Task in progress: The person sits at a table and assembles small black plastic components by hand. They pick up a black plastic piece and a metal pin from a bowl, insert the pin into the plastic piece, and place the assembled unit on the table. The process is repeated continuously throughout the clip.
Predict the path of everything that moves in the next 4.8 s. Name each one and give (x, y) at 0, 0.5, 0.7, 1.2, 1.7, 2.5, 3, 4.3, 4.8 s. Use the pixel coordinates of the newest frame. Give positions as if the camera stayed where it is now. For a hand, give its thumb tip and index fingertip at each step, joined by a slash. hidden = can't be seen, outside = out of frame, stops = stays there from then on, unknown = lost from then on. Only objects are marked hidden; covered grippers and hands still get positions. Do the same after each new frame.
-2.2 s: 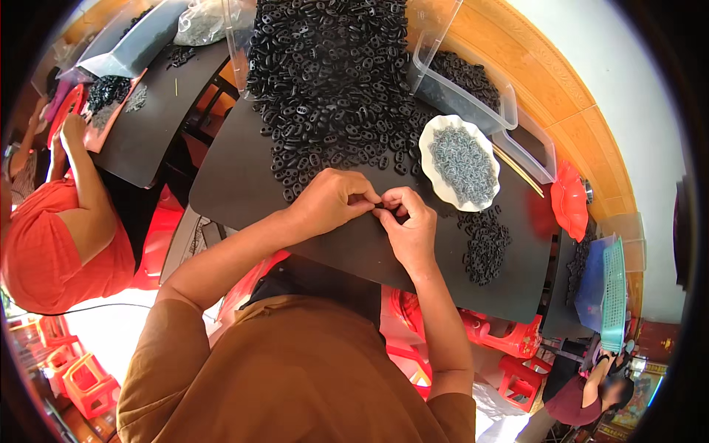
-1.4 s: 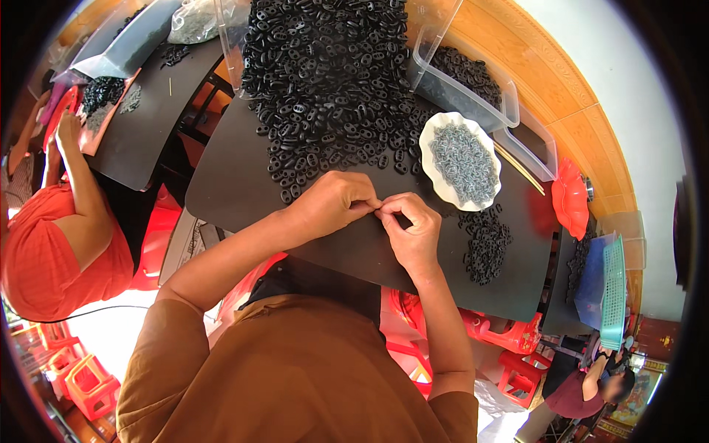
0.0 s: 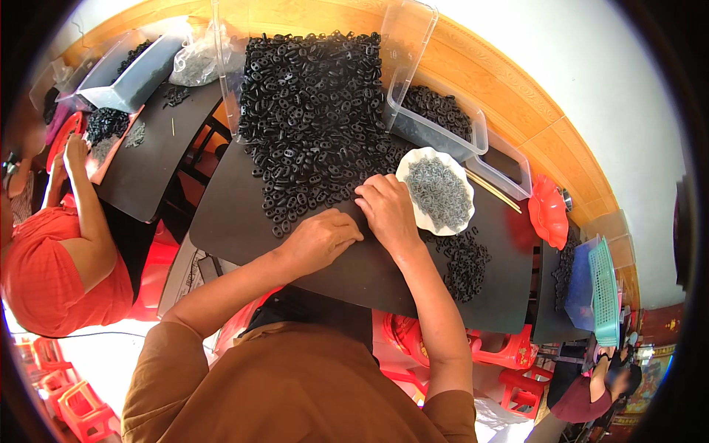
small black plastic piece: hidden hidden hidden (403, 224) (392, 232) (373, 245) hidden (346, 262) (346, 262)
left hand: (352, 241)/(359, 236) (343, 229)/(351, 224) (348, 220)/(356, 215) (401, 208)/(405, 207) (407, 188)/(408, 187) (411, 190)/(413, 190) (407, 197)/(406, 194) (161, 362)/(120, 361) (143, 384)/(118, 385)
right hand: (360, 202)/(360, 195) (360, 225)/(364, 223) (364, 231)/(368, 235) (406, 224)/(405, 223) (375, 243)/(374, 238) stops

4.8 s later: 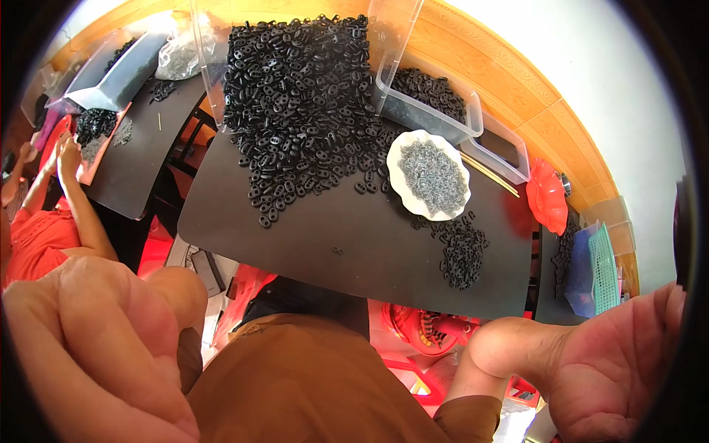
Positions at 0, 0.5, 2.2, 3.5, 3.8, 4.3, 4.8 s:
small black plastic piece: (338, 251) (338, 251) (338, 251) (338, 251) (338, 251) (353, 218) (367, 186)
small metal spring pin: hidden hidden hidden hidden (325, 210) (348, 210) (365, 190)
left hand: (107, 385)/(84, 386) (87, 391)/(67, 390) unknown

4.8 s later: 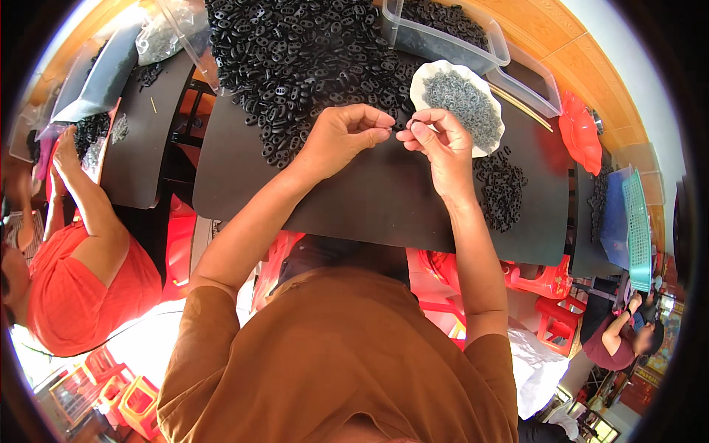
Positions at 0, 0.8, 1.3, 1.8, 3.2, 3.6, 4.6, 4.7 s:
small black plastic piece: (408, 125) (393, 135) (390, 136) (389, 137) (386, 144) stops
small metal spring pin: (391, 130) (387, 135) (386, 133) (387, 134) (382, 141) (383, 142) hidden hidden
left hand: (384, 133)/(387, 124) (378, 138)/(381, 130) (378, 137)/(380, 128) (382, 140)/(385, 129) (334, 99)/(338, 88) (361, 105)/(369, 94) (372, 138)/(377, 131) (371, 138)/(377, 131)
right hand: (414, 124)/(412, 117) (395, 138)/(394, 131) (394, 139)/(392, 132) (391, 141)/(391, 135) (386, 148)/(388, 143) stops

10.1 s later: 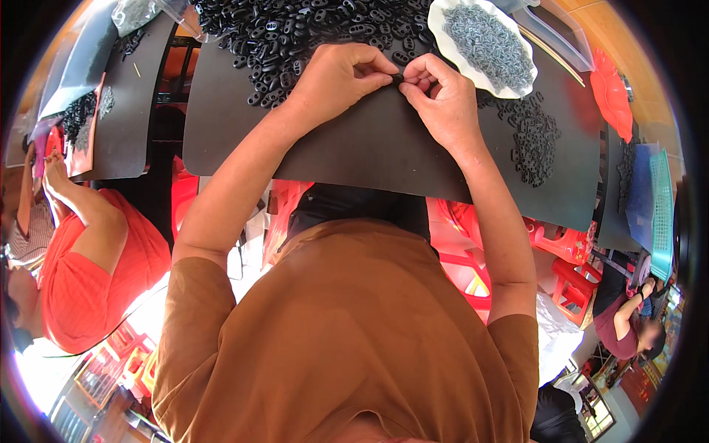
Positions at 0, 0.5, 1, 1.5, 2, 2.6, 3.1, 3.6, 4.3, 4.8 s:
small black plastic piece: (400, 80) (401, 78) (400, 79) (410, 71) (421, 65) (411, 69) (411, 72) (407, 76) (411, 71) (411, 70)
oval black plastic piece: (395, 78) (397, 75) (386, 69) (361, 85) (351, 85) hidden hidden hidden hidden hidden
left hand: (386, 78)/(391, 69) (387, 77)/(392, 68) (379, 66)/(390, 64) (355, 79)/(360, 70) (371, 57)/(371, 51) (399, 66)/(397, 62) (397, 70)/(399, 63) (395, 74)/(397, 64) (402, 69)/(406, 54) (404, 63)/(399, 69)
right hand: (405, 87)/(410, 77) (404, 85)/(409, 74) (408, 84)/(412, 69) (418, 75)/(415, 66) (424, 66)/(419, 57) (420, 69)/(414, 62) stops

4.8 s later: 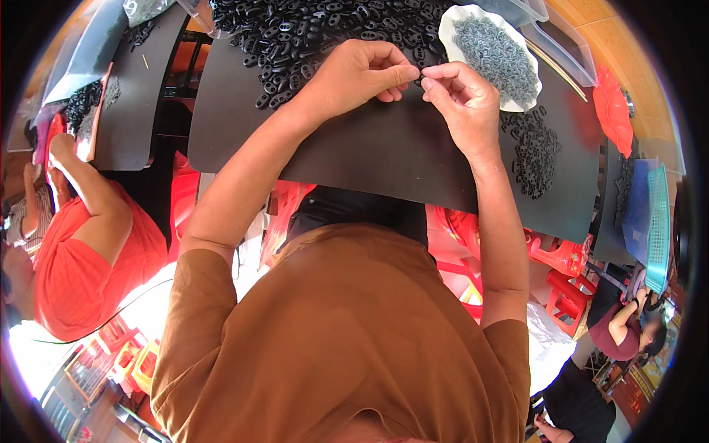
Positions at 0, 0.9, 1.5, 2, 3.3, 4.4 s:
left hand: (414, 72)/(408, 78) (413, 73)/(406, 82) (416, 80)/(414, 86) (407, 85)/(405, 87) (411, 74)/(406, 75) (356, 95)/(365, 85)

